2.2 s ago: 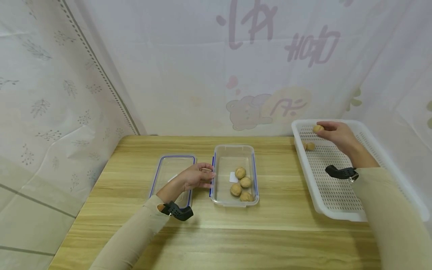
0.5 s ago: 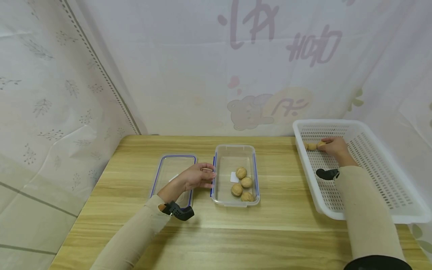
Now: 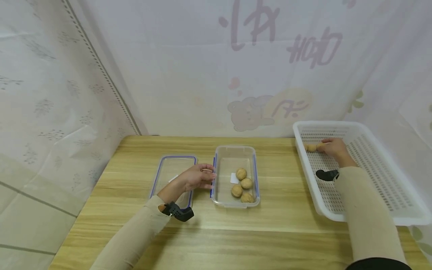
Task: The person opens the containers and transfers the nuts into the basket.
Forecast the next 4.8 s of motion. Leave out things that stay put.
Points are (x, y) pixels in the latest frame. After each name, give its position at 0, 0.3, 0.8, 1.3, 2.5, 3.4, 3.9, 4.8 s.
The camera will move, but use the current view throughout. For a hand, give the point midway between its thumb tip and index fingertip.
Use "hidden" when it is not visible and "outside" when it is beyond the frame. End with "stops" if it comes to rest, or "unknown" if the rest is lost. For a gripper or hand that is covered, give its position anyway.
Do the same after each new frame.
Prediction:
right hand: (318, 145) (321, 143) (320, 136) (309, 132) (269, 136) (235, 149) (224, 159) (234, 175)

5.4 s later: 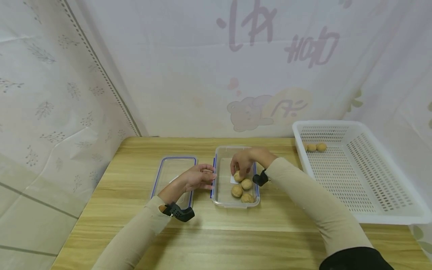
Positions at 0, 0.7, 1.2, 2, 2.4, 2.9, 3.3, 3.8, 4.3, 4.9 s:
walnut: (239, 176) (234, 168) (238, 156) (282, 136) (304, 129) (325, 129) (330, 135) (331, 143) stops
right hand: (232, 178) (227, 171) (231, 156) (276, 135) (300, 128) (322, 128) (325, 135) (329, 143) (329, 145) (330, 141)

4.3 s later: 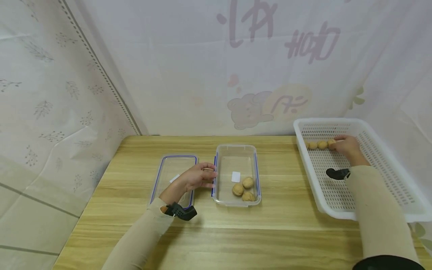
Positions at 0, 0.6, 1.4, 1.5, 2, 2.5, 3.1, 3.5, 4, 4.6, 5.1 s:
right hand: (330, 143) (331, 139) (323, 131) (321, 131) (300, 132) (276, 136) (251, 144) (234, 154) (223, 169) (227, 188) (231, 192)

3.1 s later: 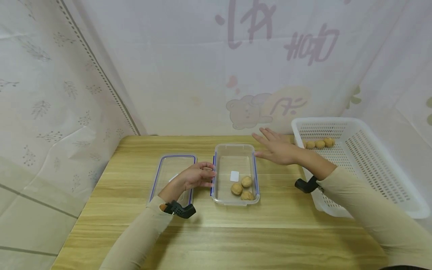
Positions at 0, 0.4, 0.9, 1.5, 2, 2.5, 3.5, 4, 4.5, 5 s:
walnut: (236, 189) (236, 189) (236, 189) (236, 189) (237, 188) (236, 189) (232, 172) (238, 161) (258, 151) (284, 142)
right hand: (249, 143) (233, 153) (221, 168) (226, 188) (229, 191) (230, 193) (225, 173) (230, 162) (251, 150) (278, 141)

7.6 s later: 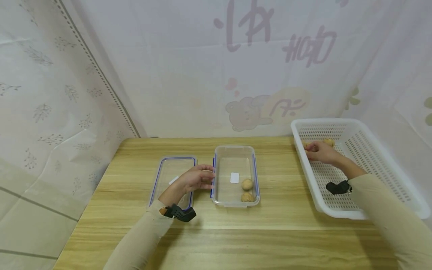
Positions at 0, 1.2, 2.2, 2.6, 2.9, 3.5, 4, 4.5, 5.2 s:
right hand: (301, 152) (292, 136) (254, 145) (239, 151) (228, 160) (227, 177) (237, 185) (243, 189) (236, 184)

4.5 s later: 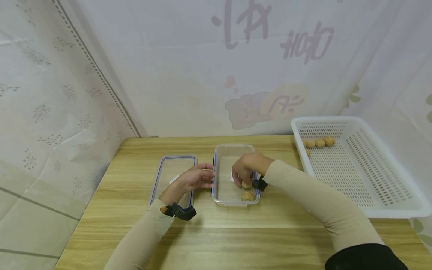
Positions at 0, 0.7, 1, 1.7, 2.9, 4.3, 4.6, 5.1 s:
walnut: (246, 184) (242, 181) (241, 173) (258, 157) (309, 146) (315, 155) stops
right hand: (243, 187) (236, 183) (234, 174) (252, 156) (306, 144) (313, 154) (312, 153) (317, 141)

